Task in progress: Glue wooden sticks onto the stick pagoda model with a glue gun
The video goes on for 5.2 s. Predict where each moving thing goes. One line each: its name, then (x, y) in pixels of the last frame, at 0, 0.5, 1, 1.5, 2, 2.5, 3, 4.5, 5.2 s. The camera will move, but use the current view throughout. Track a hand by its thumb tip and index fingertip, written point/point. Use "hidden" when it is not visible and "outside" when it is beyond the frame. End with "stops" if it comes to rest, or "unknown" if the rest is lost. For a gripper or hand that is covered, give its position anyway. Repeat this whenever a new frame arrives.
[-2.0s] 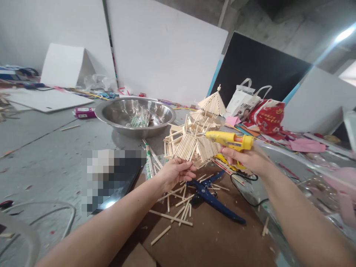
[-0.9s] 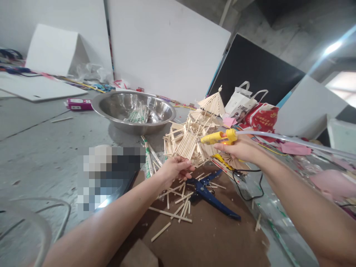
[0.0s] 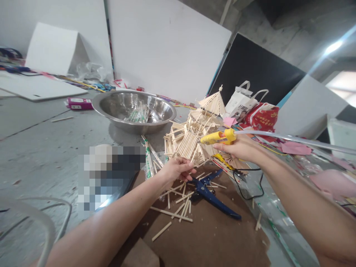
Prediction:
yellow hot glue gun: (220, 137) (221, 137) (223, 139) (215, 143) (214, 143) (223, 137) (222, 137) (219, 137) (222, 135)
left hand: (195, 164)/(190, 166) (196, 166)/(191, 168) (197, 169)/(193, 171) (198, 170)/(194, 172) (197, 170)/(194, 172) (195, 163)/(192, 167) (194, 160)/(190, 165) stops
right hand: (215, 146)/(214, 144) (215, 146)/(214, 144) (216, 148)/(216, 146) (211, 153)/(210, 150) (210, 153)/(209, 149) (217, 146)/(218, 146) (216, 145)/(220, 148) (213, 146)/(216, 148) (215, 143)/(220, 147)

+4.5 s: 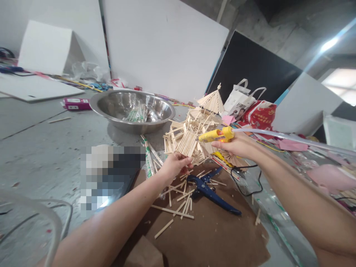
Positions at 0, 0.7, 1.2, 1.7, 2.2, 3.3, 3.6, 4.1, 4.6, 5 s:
yellow hot glue gun: (219, 135) (222, 133) (221, 134) (239, 133) (246, 144) (248, 147) (249, 147) stops
left hand: (194, 159)/(190, 162) (194, 158)/(190, 163) (193, 158)/(189, 162) (192, 168)/(190, 165) (174, 170)/(174, 173) (184, 176)/(182, 176) (182, 177)/(179, 178) (169, 178)/(166, 176) (162, 180)/(164, 183) (170, 188)/(172, 188)
right hand: (212, 144)/(215, 146) (215, 141)/(219, 145) (214, 142)/(217, 144) (232, 139)/(232, 145) (243, 150)/(236, 153) (246, 153)/(238, 157) (246, 153)/(240, 156) (248, 153)/(240, 155) stops

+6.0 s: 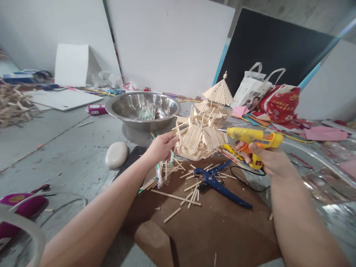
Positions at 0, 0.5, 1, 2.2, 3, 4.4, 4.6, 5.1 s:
yellow hot glue gun: (254, 137) (253, 137) (250, 138) (248, 138) (238, 133) (206, 123) (206, 122) (205, 126)
right hand: (250, 144)/(244, 146) (249, 145)/(243, 146) (246, 145)/(240, 147) (244, 146)/(240, 148) (231, 141)/(229, 145) (201, 132)/(203, 129) (201, 131)/(204, 128) (199, 136)/(201, 132)

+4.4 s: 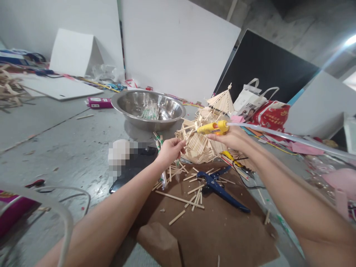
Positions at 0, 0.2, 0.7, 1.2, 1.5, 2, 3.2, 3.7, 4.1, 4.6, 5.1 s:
yellow hot glue gun: (215, 128) (214, 128) (214, 131) (211, 135) (212, 133) (222, 130) (218, 129) stops
left hand: (187, 141)/(184, 150) (187, 141)/(184, 150) (186, 141)/(184, 149) (186, 141)/(184, 150) (186, 141)/(184, 150) (188, 142)/(185, 150) (188, 142)/(187, 149) (187, 142)/(185, 144) (188, 144)/(187, 142) stops
right hand: (209, 137)/(210, 134) (209, 136)/(211, 132) (208, 140)/(208, 136) (207, 144)/(206, 141) (206, 143)/(207, 139) (215, 137)/(214, 134) (212, 137)/(214, 137) (213, 137)/(214, 135) (211, 136)/(213, 137) stops

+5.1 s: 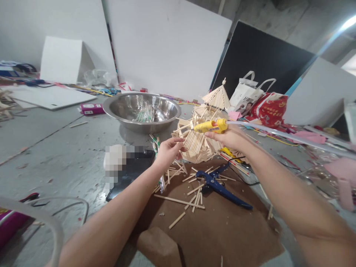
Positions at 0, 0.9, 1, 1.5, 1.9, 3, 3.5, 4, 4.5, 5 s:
yellow hot glue gun: (212, 126) (247, 137) (250, 137) (256, 136) (254, 137) (253, 139) stops
short wooden stick: hidden hidden hidden hidden hidden (191, 159) (182, 142) (183, 141) (178, 150) (182, 167)
left hand: (184, 144)/(184, 142) (173, 138)/(172, 145) (173, 138)/(172, 145) (201, 177)/(196, 180) (198, 197)/(194, 192) (193, 161)/(188, 167) (181, 146)/(178, 147) (183, 144)/(181, 146) (177, 155)/(177, 153) (174, 171)/(173, 177)
right hand: (208, 135)/(210, 137) (241, 142)/(238, 146) (243, 141)/(239, 146) (250, 141)/(245, 145) (247, 142)/(244, 146) (246, 144)/(241, 147) (244, 145)/(240, 148) stops

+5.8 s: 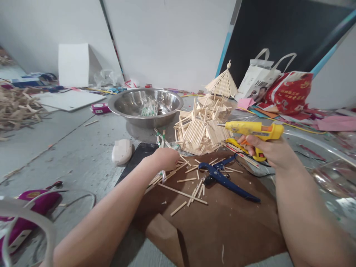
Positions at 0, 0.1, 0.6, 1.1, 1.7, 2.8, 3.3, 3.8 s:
yellow hot glue gun: (254, 130) (254, 130) (254, 130) (254, 130) (254, 130) (252, 130) (252, 131) (237, 127)
left hand: (173, 165)/(174, 166) (174, 164)/(175, 165) (178, 164)/(180, 165) (180, 144)/(182, 144) (182, 136)/(180, 139) (185, 134)/(183, 138) stops
right hand: (246, 137)/(244, 139) (245, 137)/(244, 140) (245, 137)/(244, 139) (245, 137)/(245, 139) (245, 137)/(243, 139) (244, 138)/(243, 140) (243, 137)/(241, 141) (229, 136)/(233, 142)

